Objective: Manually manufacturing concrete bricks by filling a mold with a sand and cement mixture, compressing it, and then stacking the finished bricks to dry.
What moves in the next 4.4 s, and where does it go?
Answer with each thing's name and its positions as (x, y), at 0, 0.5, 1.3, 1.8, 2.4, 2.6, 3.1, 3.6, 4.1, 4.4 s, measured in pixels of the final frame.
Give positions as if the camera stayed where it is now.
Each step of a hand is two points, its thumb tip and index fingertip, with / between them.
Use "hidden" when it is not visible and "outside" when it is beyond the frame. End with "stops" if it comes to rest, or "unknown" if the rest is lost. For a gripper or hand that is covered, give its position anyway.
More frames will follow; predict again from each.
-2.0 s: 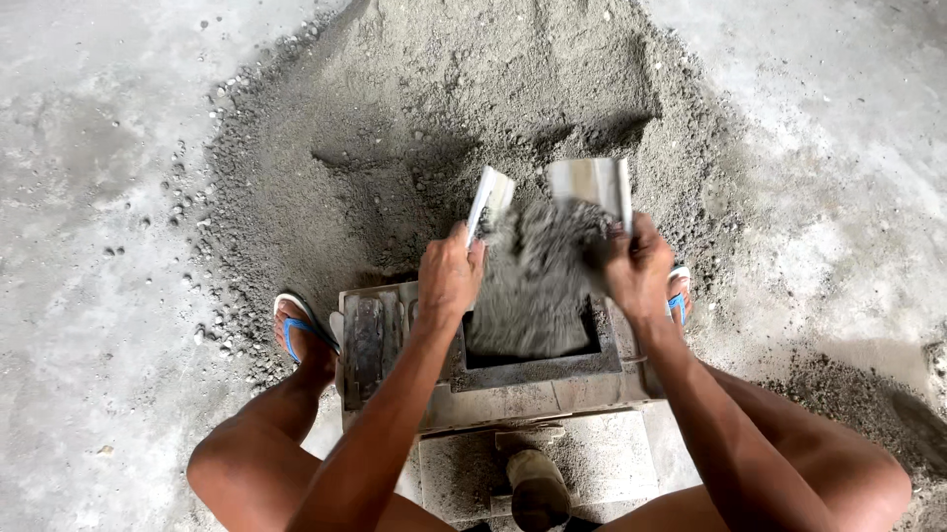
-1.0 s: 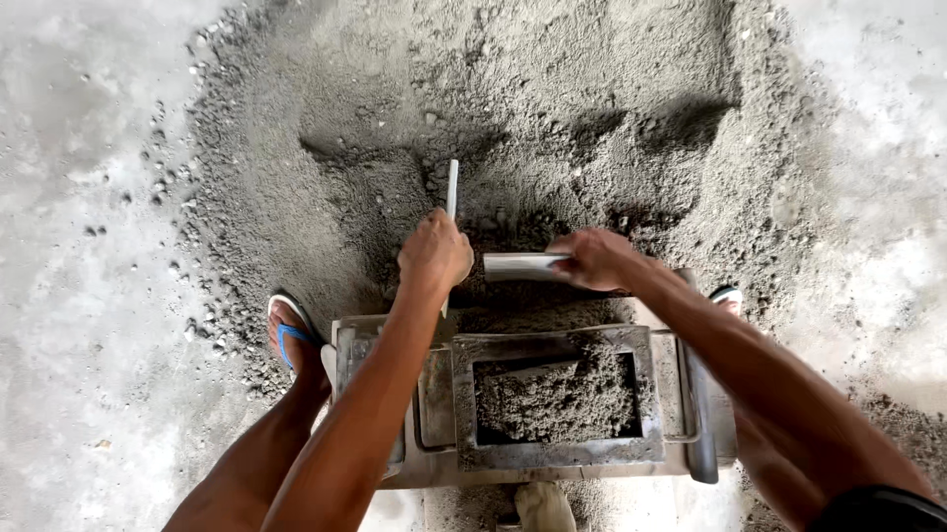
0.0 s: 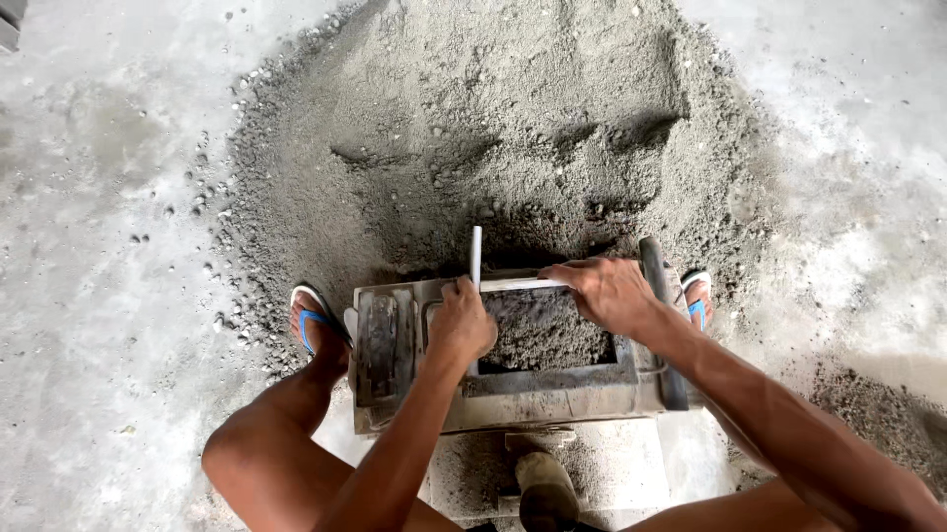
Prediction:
narrow metal scraper plate: (476, 266) (502, 299) (408, 359) (483, 221) (454, 269) (480, 289) (517, 290) (401, 330) (501, 188) (503, 211)
stained metal scraper plate: (527, 284) (560, 286) (698, 387) (554, 263) (514, 301) (543, 292) (569, 438) (702, 377) (567, 193) (551, 186)
left hand: (480, 307)/(461, 284) (503, 344)/(487, 307) (413, 364)/(406, 354) (466, 234)/(470, 228) (463, 314)/(447, 291) (480, 339)/(466, 301) (491, 320)/(501, 293) (410, 362)/(405, 338) (484, 221)/(480, 207) (414, 211)/(406, 216)
right hand: (580, 292)/(555, 286) (610, 339)/(587, 299) (702, 378)/(713, 398) (561, 243)/(562, 240) (549, 290)/(545, 289) (589, 314)/(559, 299) (616, 370)/(594, 370) (703, 369)/(709, 381) (586, 199)/(594, 176) (534, 195)/(531, 168)

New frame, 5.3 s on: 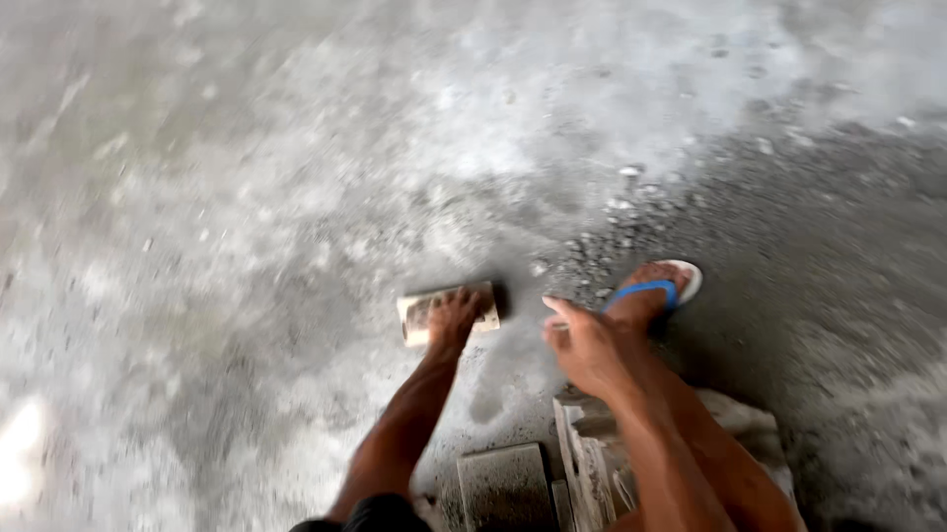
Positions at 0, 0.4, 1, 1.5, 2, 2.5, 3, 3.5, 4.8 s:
wooden tamping block: (448, 313) outside outside outside outside outside outside outside (469, 328)
left hand: (476, 315)/(477, 295) outside outside outside outside outside outside outside (487, 343)/(500, 303)
right hand: (552, 333)/(548, 295) outside outside outside outside outside outside outside (504, 361)/(533, 320)

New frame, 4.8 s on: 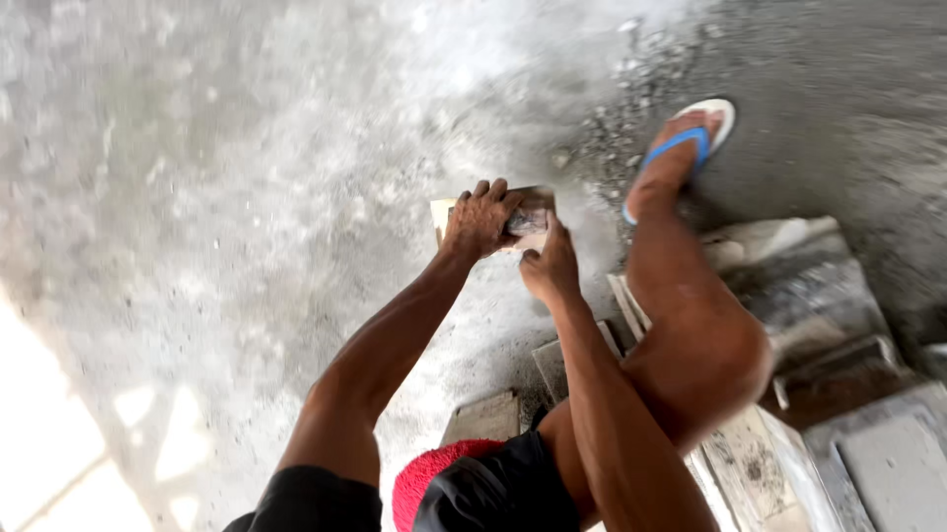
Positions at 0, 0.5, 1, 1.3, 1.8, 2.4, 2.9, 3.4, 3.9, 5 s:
left hand: (519, 238)/(521, 197) (875, 289)/(910, 251) outside outside outside outside outside (945, 503)/outside outside outside
right hand: (536, 245)/(555, 203) outside outside outside outside outside outside outside outside outside

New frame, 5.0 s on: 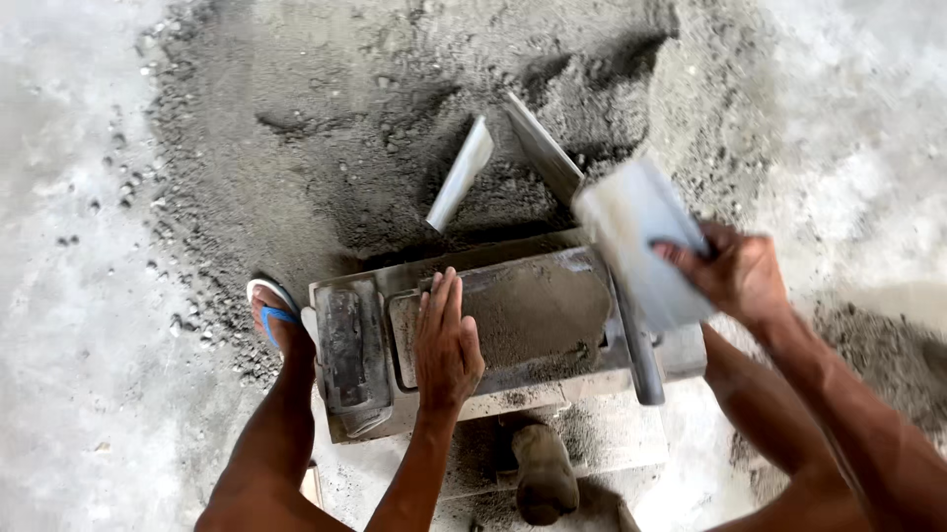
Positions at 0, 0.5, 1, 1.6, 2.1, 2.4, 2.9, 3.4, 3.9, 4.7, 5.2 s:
wide ribbed metal scraper plate: (645, 247) (541, 296) (575, 309) (586, 329) (634, 280) (892, 323) (903, 483) (918, 526) stops
steel pipe: (633, 325) (633, 325) (633, 325) (633, 325) (633, 325) (633, 325) (633, 325) (633, 325) (633, 325) (637, 301) (651, 368)
dark metal press plate with handle: (351, 347) (351, 347) (351, 347) (351, 347) (351, 347) (351, 347) (351, 347) (351, 347) (351, 341) (520, 317) (523, 313)
left hand: (470, 317)/(458, 278) (458, 315)/(452, 275) (330, 362)/(335, 308) (462, 328)/(454, 289) (462, 332)/(454, 291) (720, 335)/(737, 287) outside (683, 331)/(696, 308) (366, 328)/(326, 345) (541, 347)/(523, 306) (565, 346)/(526, 300)
right hand: (659, 258)/(687, 257) (577, 287)/(593, 270) (551, 314)/(586, 309) (591, 323)/(642, 279) (629, 290)/(657, 270) (892, 334)/(925, 327) (911, 510)/(931, 495) (720, 345)/(724, 339) (457, 367)/(450, 351) (655, 317)/(651, 314) (651, 341)/(660, 326)

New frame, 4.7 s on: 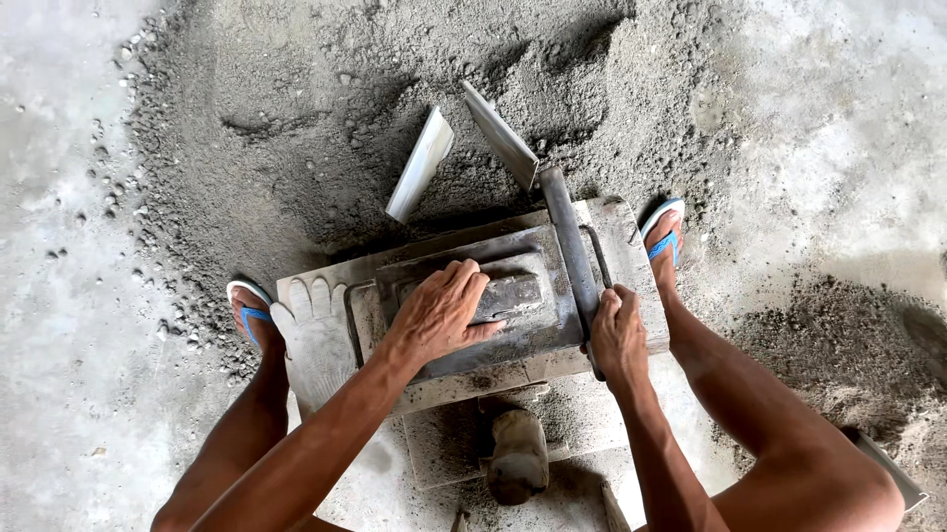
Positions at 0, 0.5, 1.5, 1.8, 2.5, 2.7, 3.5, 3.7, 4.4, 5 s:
steel pipe: (576, 270) (596, 334) (495, 385) (511, 389) (522, 393) (518, 389) (623, 289) (617, 303) stops
dark metal press plate with handle: (481, 299) (482, 295) (474, 296) (479, 296) (491, 299) (490, 301) (495, 318) (493, 325) (506, 402) outside
steel brick mold with handles: (478, 303) (478, 303) (478, 303) (478, 303) (478, 303) (478, 303) (494, 316) (491, 326) (504, 403) (536, 477)
left hand: (499, 326)/(480, 286) (520, 323)/(482, 280) (481, 356)/(440, 275) (475, 356)/(438, 279) (478, 357)/(442, 276) (481, 360)/(442, 277) (366, 294)/(367, 312) (368, 334)/(369, 337) (413, 301)/(405, 316) (424, 440)/(433, 465)
right hand: (613, 291)/(613, 289) (612, 316)/(624, 301) (484, 328)/(498, 338) (488, 338)/(505, 371) (498, 343)/(503, 374) (498, 348)/(508, 365) (611, 260)/(621, 240) (581, 251)/(578, 247) (631, 391)/(605, 391) (647, 412)/(629, 436)

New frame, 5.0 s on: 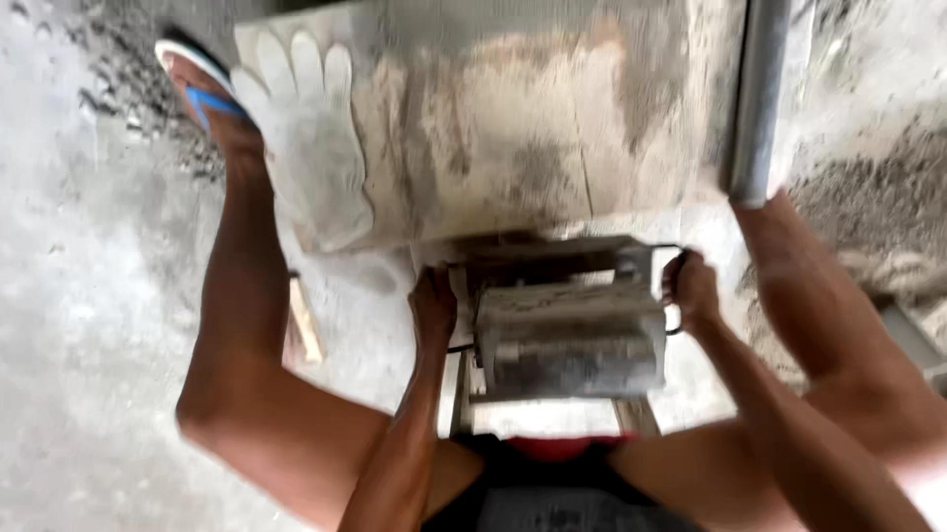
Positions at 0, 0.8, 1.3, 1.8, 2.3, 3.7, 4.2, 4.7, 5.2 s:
dark metal press plate with handle: (570, 362) (586, 346) (528, 332) (298, 142) (307, 143) hidden hidden hidden hidden
steel brick mold with handles: (559, 303) (548, 277) (548, 277) (548, 277) (548, 277) hidden hidden hidden hidden
fresh concrete brick: (570, 325) (570, 325) (570, 325) (570, 325) (570, 325) hidden hidden outside outside
left hand: (438, 255)/(445, 282) (612, 400)/(591, 324) (564, 356)/(523, 292) (337, 153)/(292, 144) (438, 278)/(473, 265) unknown
right hand: (692, 248)/(663, 270) (700, 390)/(702, 323) (613, 318)/(605, 270) (329, 161)/(321, 118) (710, 258)/(695, 256) unknown

